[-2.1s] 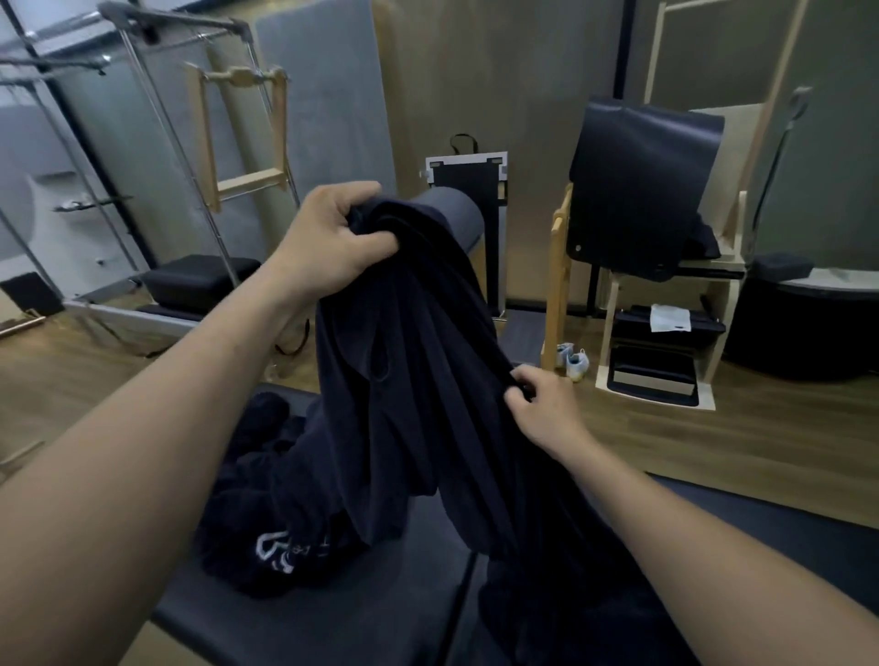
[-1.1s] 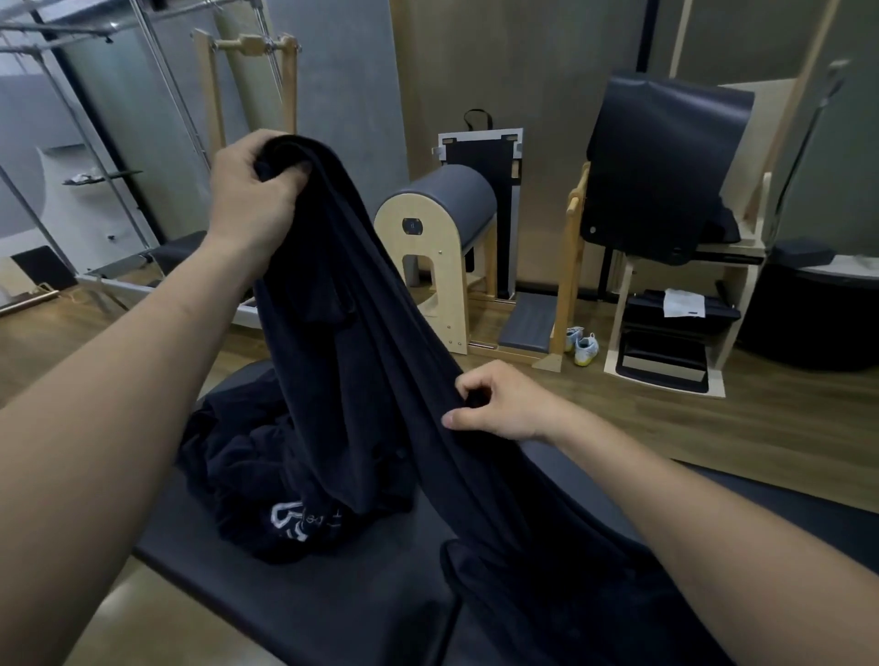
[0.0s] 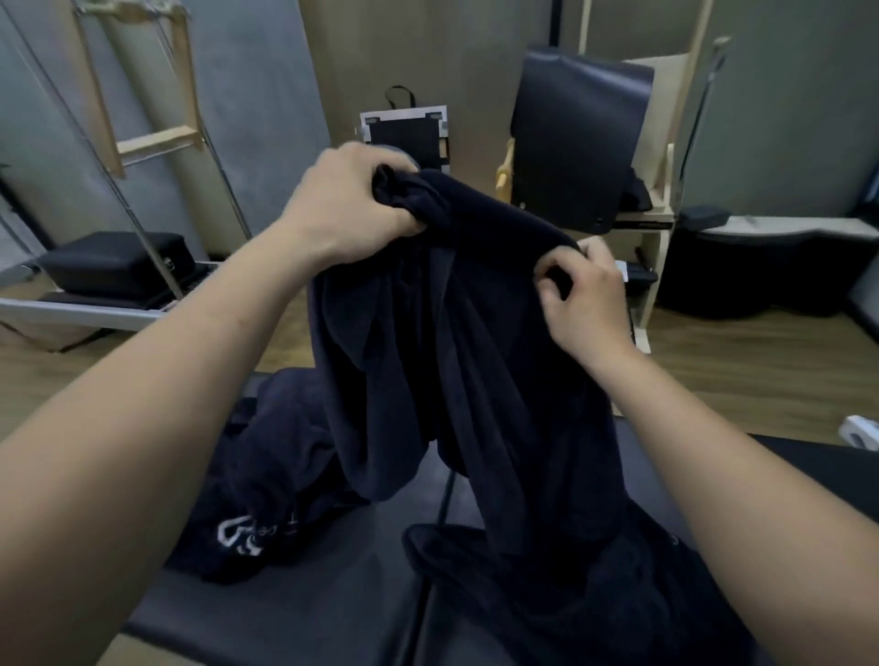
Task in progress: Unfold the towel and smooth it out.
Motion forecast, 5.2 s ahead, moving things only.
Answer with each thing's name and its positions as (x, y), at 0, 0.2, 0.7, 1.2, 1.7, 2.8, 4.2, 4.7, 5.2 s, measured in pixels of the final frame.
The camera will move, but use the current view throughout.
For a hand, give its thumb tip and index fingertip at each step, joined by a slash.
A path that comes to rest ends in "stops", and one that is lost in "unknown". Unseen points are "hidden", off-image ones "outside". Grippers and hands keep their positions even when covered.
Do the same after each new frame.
navy towel with white fitness lettering: (488, 371) (469, 372) (398, 361) (451, 359) (437, 422) (481, 457) (440, 451) (437, 416) (530, 491)
left hand: (427, 218)/(430, 205) (417, 170)/(416, 153) (390, 164)/(403, 131) (282, 178)/(274, 157) (242, 245)/(247, 217) (456, 283)/(474, 283) (321, 317)/(342, 296) unknown
right hand: (549, 280)/(539, 274) (490, 281)/(492, 271) (425, 342)/(431, 336) (586, 255)/(564, 257) (557, 409)/(568, 402) (559, 424)/(548, 428) (654, 604)/(636, 578) (833, 489)/(811, 468) outside/(830, 662)

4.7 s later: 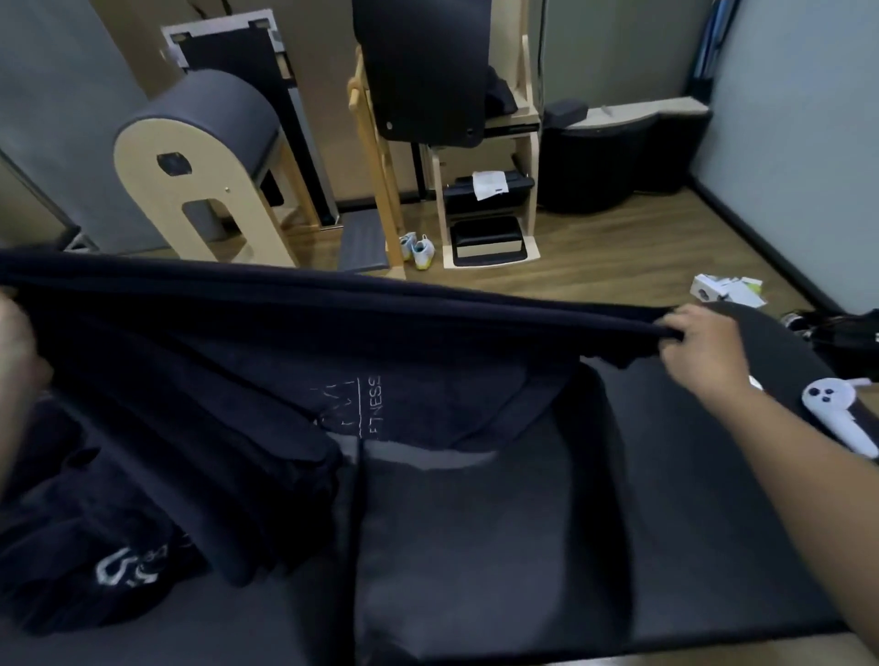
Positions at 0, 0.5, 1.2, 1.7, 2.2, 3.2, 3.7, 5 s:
navy towel with white fitness lettering: (316, 378) (421, 428) (458, 455) (459, 459) (466, 461) (464, 496) (442, 412) hidden
right hand: (674, 347)/(657, 334) (708, 486)/(686, 483) (634, 475)/(626, 479) (629, 471)/(645, 462) (631, 465)/(628, 449) (492, 427)/(485, 420) (555, 390)/(545, 393) unknown

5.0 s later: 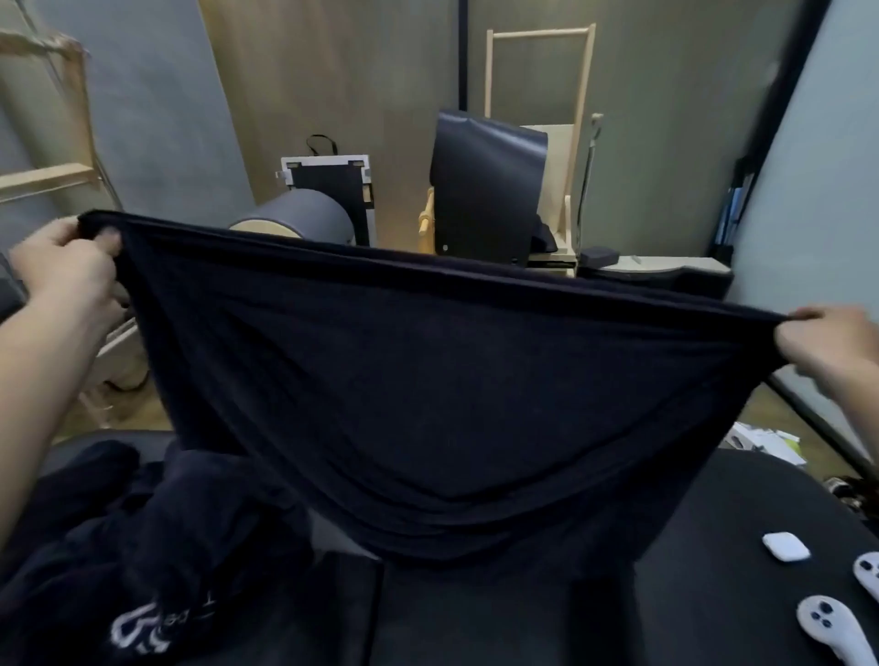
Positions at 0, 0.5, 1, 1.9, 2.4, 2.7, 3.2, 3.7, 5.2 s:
navy towel with white fitness lettering: hidden hidden hidden (461, 526) (506, 561) (540, 582) (558, 619) outside (482, 75)

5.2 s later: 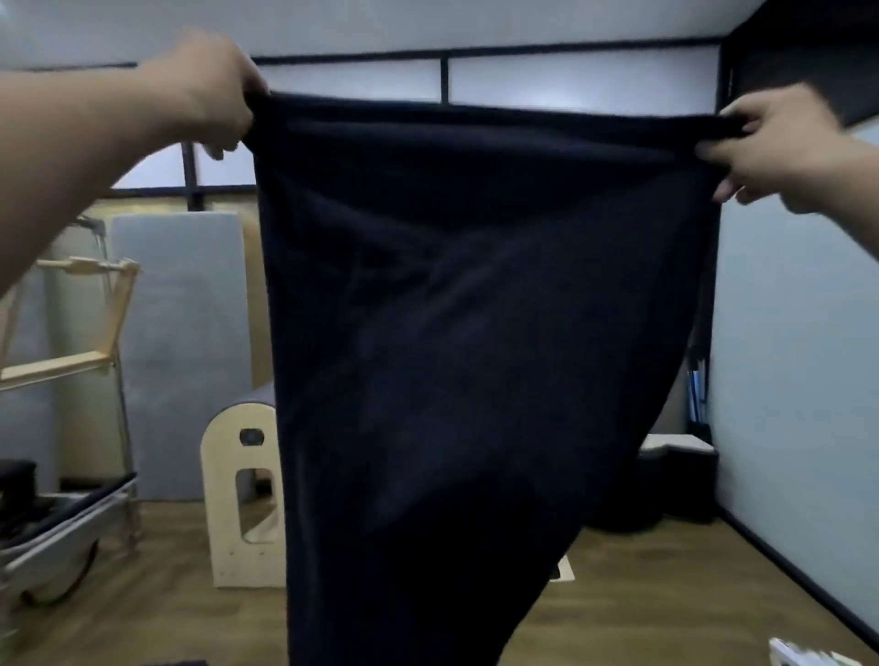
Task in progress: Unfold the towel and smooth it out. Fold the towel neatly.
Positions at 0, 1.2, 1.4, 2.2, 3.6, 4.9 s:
navy towel with white fitness lettering: (460, 350) (445, 405) (429, 595) outside outside outside
left hand: (215, 116)/(257, 118) (230, 276)/(248, 268) (135, 510)/(161, 511) unknown
right hand: (704, 141)/(706, 133) (668, 275)/(676, 259) (751, 483)/(778, 482) unknown

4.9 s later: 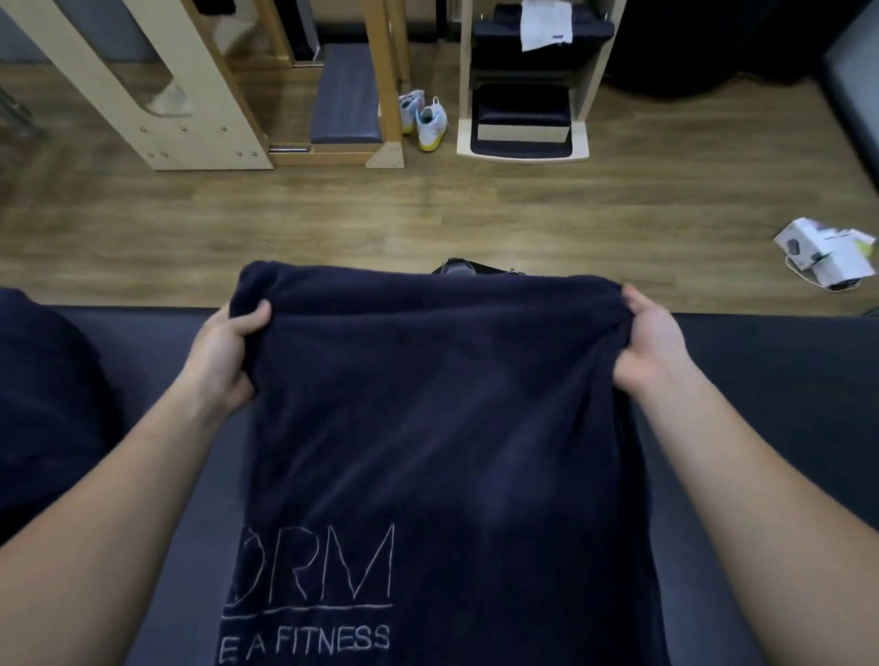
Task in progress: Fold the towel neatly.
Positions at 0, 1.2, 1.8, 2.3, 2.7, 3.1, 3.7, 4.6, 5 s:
navy towel with white fitness lettering: (439, 488) (468, 523) (474, 487) (463, 467) (455, 520) (472, 456) (470, 462) (469, 436) (463, 581)
left hand: (273, 306)/(279, 286) (312, 435)/(298, 388) outside outside outside outside outside/(335, 627) outside outside
right hand: (616, 292)/(576, 294) (583, 416)/(600, 375) outside outside outside outside/(685, 656) outside/(498, 637) outside outside

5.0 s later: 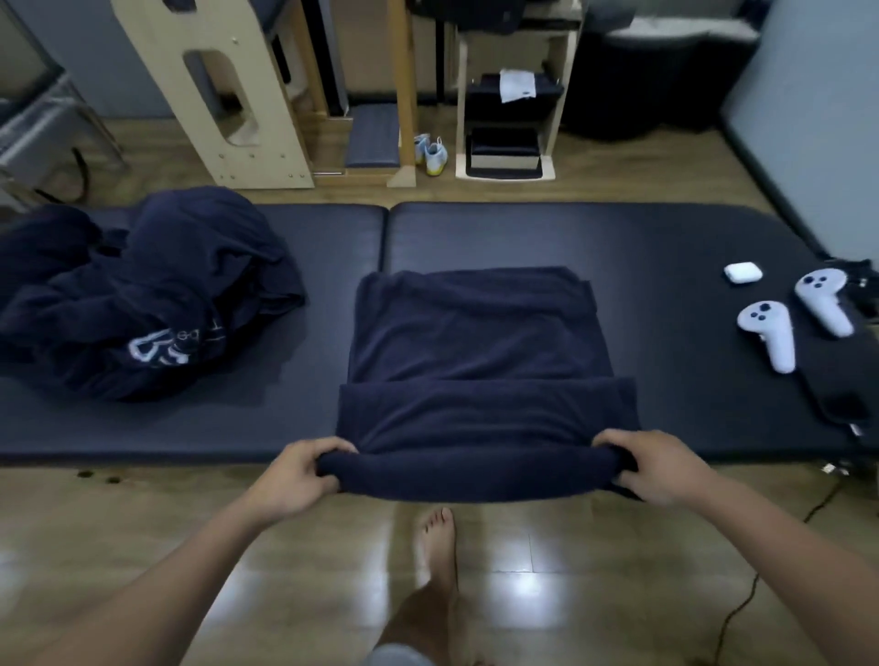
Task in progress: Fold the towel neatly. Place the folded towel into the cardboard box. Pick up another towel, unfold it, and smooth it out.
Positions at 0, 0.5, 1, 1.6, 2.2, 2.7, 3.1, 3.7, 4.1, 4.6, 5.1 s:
navy towel with white fitness lettering: (481, 384) (494, 380) (485, 402) (517, 504) outside outside outside outside hidden hidden hidden
left hand: (330, 488)/(360, 466) (373, 318)/(368, 315) (377, 313)/(354, 321) (485, 412)/(470, 418) outside outside outside outside (541, 396)/(516, 333) (102, 392)/(85, 368) (111, 307)/(97, 300)
right hand: (608, 482)/(588, 458) (585, 293)/(587, 311) (571, 309)/(608, 322) (691, 545)/(696, 549) outside outside outside outside (611, 410)/(618, 344) (181, 343)/(188, 318) (144, 289)/(160, 259)

